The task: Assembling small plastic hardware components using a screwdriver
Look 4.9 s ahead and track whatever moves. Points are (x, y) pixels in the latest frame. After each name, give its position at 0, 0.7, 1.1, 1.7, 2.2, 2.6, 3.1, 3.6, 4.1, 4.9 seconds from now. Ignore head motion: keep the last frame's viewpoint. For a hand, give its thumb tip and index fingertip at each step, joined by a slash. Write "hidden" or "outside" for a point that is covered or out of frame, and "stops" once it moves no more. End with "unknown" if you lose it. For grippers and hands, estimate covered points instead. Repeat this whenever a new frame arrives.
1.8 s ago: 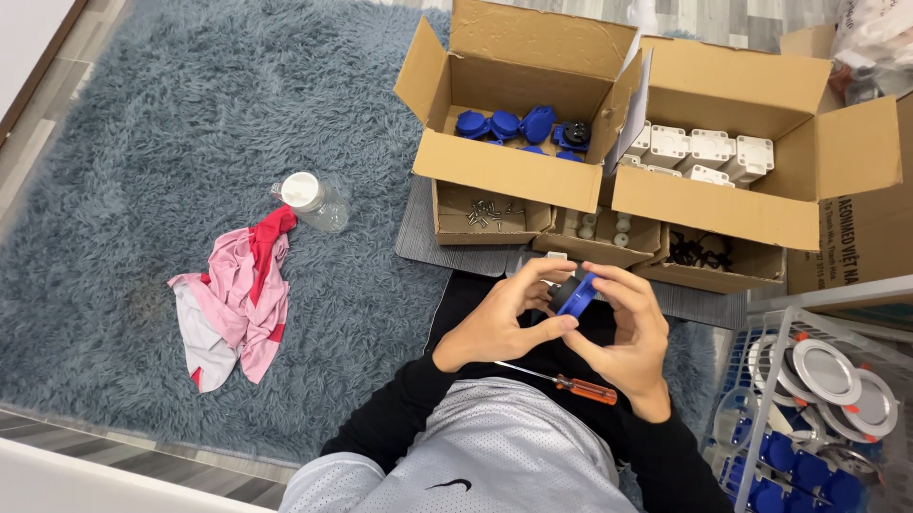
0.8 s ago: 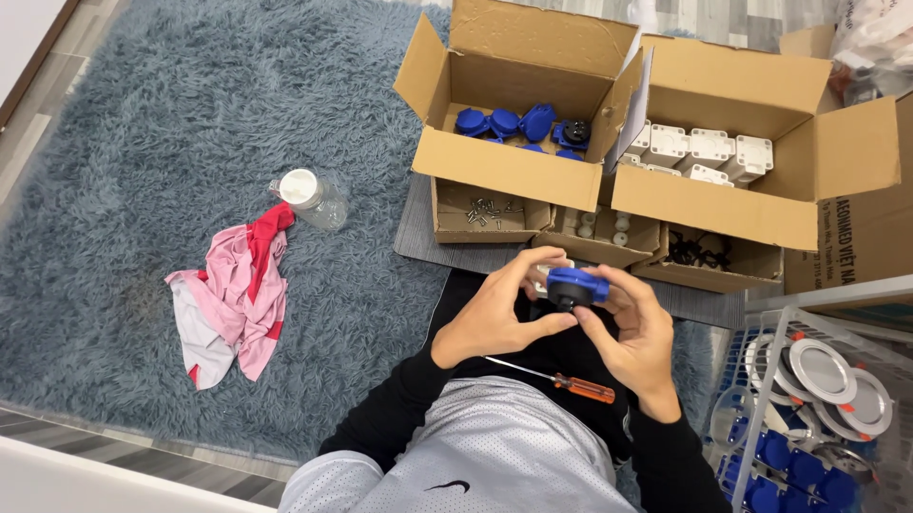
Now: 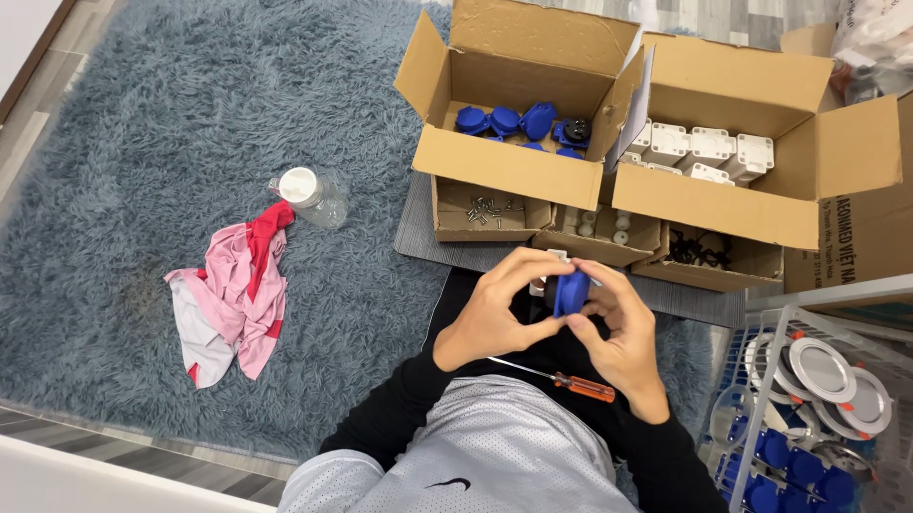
blue flip-lid socket with black core: (568, 292) (575, 302) (583, 303) (575, 305) (573, 297) (575, 290) (541, 220) (515, 98) (550, 125) (554, 130)
white plastic housing: (551, 265) (551, 265) (551, 265) (551, 265) (551, 265) (551, 265) (551, 265) (551, 265) (551, 265) (581, 266)
left hand: (571, 318)/(572, 266) (573, 321)/(580, 283) (573, 330)/(568, 279) (570, 323)/(582, 283) (571, 308)/(571, 253) (579, 313)/(582, 247) (555, 233)/(559, 200) (530, 116)/(524, 71) (570, 145)/(565, 115) (539, 293)/(575, 288)
right hand: (570, 312)/(584, 266) (570, 318)/(589, 273) (646, 308)/(602, 277) (571, 325)/(594, 277) (555, 325)/(591, 284) (560, 312)/(589, 297) (552, 339)/(569, 305) (535, 367)/(535, 344) (535, 367)/(536, 347) (561, 344)/(560, 327)

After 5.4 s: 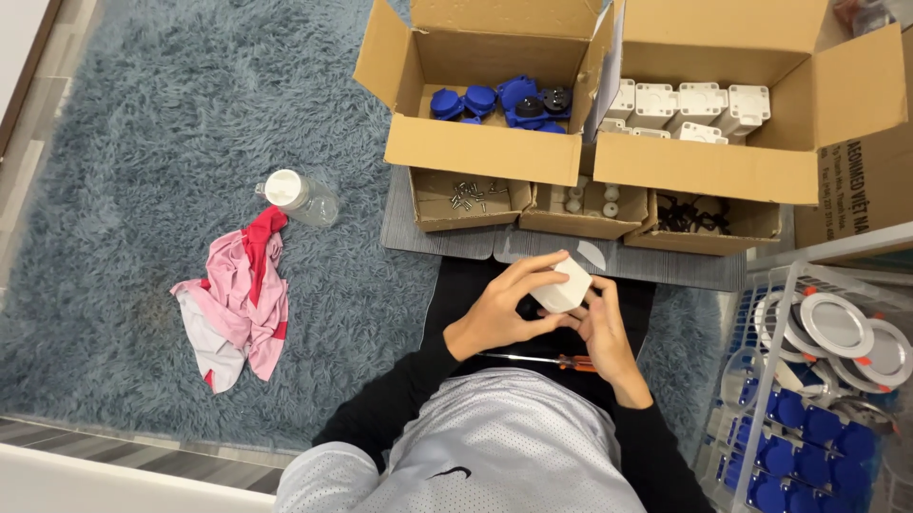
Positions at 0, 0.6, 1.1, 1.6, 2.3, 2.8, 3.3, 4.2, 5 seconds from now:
white plastic housing: (562, 285) (563, 293) (551, 295) (561, 302) (555, 305) (559, 306) (548, 303) (549, 305) (763, 107)
left hand: (566, 316)/(571, 277) (551, 313)/(549, 257) (553, 331)/(548, 259) (554, 339)/(559, 273) (551, 333)/(555, 283) (548, 333)/(556, 295) (547, 313)/(554, 268) (530, 289)/(556, 280) (556, 305)/(553, 280)
right hand: (599, 298)/(580, 280) (552, 321)/(581, 277) (563, 335)/(581, 269) (566, 330)/(590, 275) (557, 330)/(569, 289) (581, 318)/(587, 273) (553, 334)/(557, 311) (555, 330)/(559, 288) (750, 101)/(796, 73)

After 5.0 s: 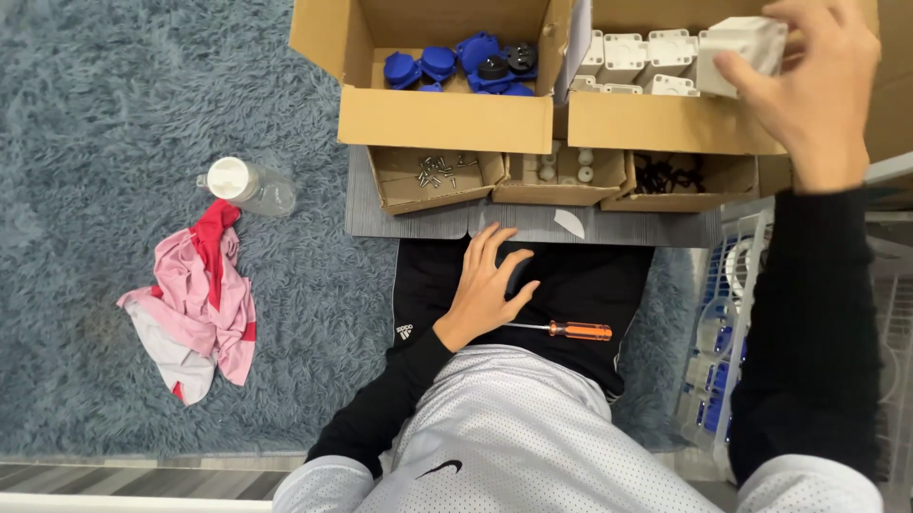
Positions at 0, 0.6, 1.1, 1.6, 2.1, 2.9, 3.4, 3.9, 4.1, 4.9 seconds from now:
white plastic housing: (739, 57) (703, 86) (710, 85) (727, 95) stops
assembled blue and white socket box: (819, 375) (819, 375) (819, 375) (819, 375) (819, 375) (819, 375) (819, 375) (827, 367) (809, 366) (824, 305)
left hand: (536, 281)/(530, 256) (531, 284)/(526, 263) (529, 283)/(524, 263) (531, 280)/(526, 264) (523, 278)/(519, 258) (528, 271)/(517, 249) (534, 270)/(520, 251) (534, 271)/(525, 250) (529, 273)/(521, 250) (516, 280)/(515, 255)
right hand: (723, 51)/(769, 17) (687, 74)/(735, 54) (679, 89)/(739, 79) (781, 94)/(816, 75) (865, 311)/(878, 292) (804, 410)/(814, 420) (819, 439)/(839, 446) (810, 382)/(834, 349) (796, 382)/(802, 343) (845, 330)/(847, 291)

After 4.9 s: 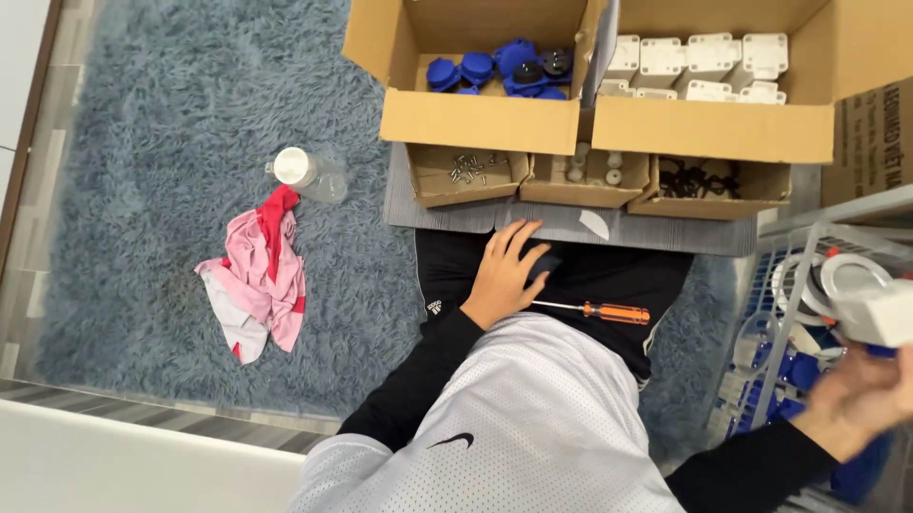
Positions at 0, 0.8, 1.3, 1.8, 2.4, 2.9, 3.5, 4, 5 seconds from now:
assembled blue and white socket box: (877, 316) (560, 239) (564, 244) (547, 238) (545, 226) (551, 226) (549, 225) (553, 232) (554, 231)
left hand: (546, 270)/(546, 246) (558, 260)/(562, 235) (562, 272)/(557, 213) (553, 252)/(561, 220) (553, 243)/(546, 201) (541, 229)/(548, 206) (556, 220)/(535, 216) (543, 227)/(558, 216) (549, 225)/(554, 212)
right hand: (903, 346)/(912, 307) (589, 240)/(579, 216) (556, 273)/(576, 223) (555, 256)/(558, 210) (550, 261)/(562, 220) (546, 250)/(562, 205) stops

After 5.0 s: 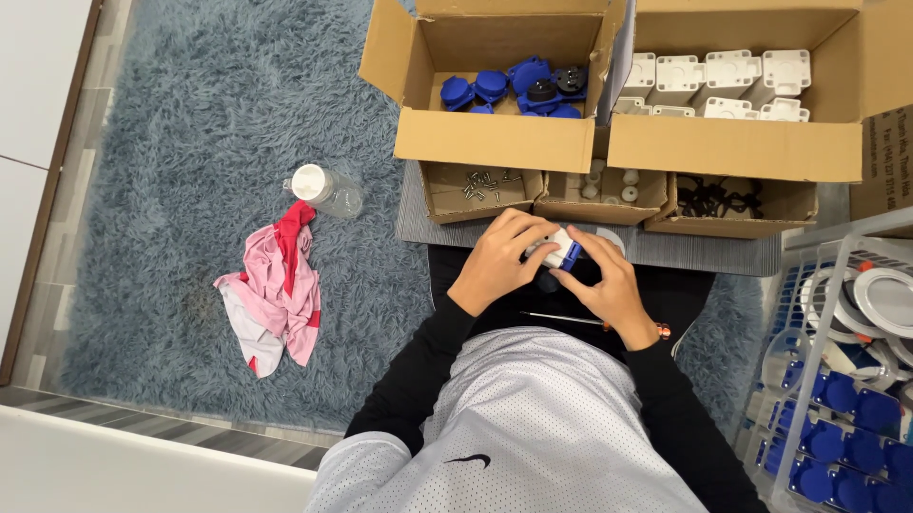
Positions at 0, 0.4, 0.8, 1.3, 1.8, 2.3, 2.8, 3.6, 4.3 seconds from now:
small white cable gland cap: (534, 249) (536, 243) (538, 236) (541, 227) (564, 196) hidden hidden hidden hidden
left hand: (555, 244)/(559, 231) (559, 254)/(570, 240) (552, 244)/(559, 234) (546, 227)/(553, 218) (569, 206)/(568, 199) (583, 201)/(581, 189) (585, 196)/(591, 181) (578, 273)/(574, 247) (577, 262)/(574, 237)
right hand: (554, 271)/(568, 229) (554, 271)/(568, 228) (553, 272)/(569, 230) (553, 271)/(570, 228) (554, 272)/(569, 231) (553, 273)/(569, 232) (549, 274)/(567, 233) (553, 272)/(569, 232) (610, 345)/(607, 325)

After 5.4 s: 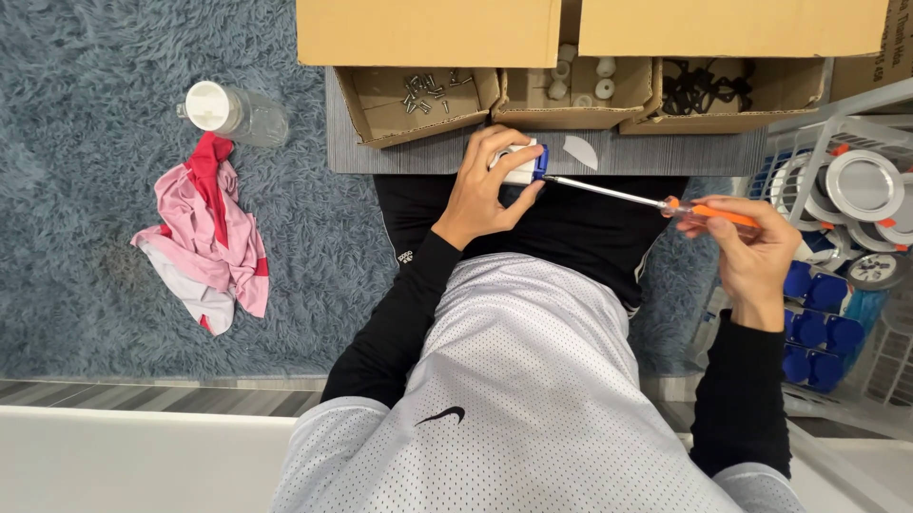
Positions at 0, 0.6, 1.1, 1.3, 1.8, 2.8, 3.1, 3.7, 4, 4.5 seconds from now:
right hand: (712, 219)/(709, 204) (710, 195)/(692, 196) (690, 224)/(696, 203) (693, 213)/(691, 193) (688, 218)/(702, 193) (693, 200)/(692, 187) (688, 205)/(686, 186) (685, 209)/(706, 192) (695, 190)/(687, 187) (694, 195)/(689, 181)

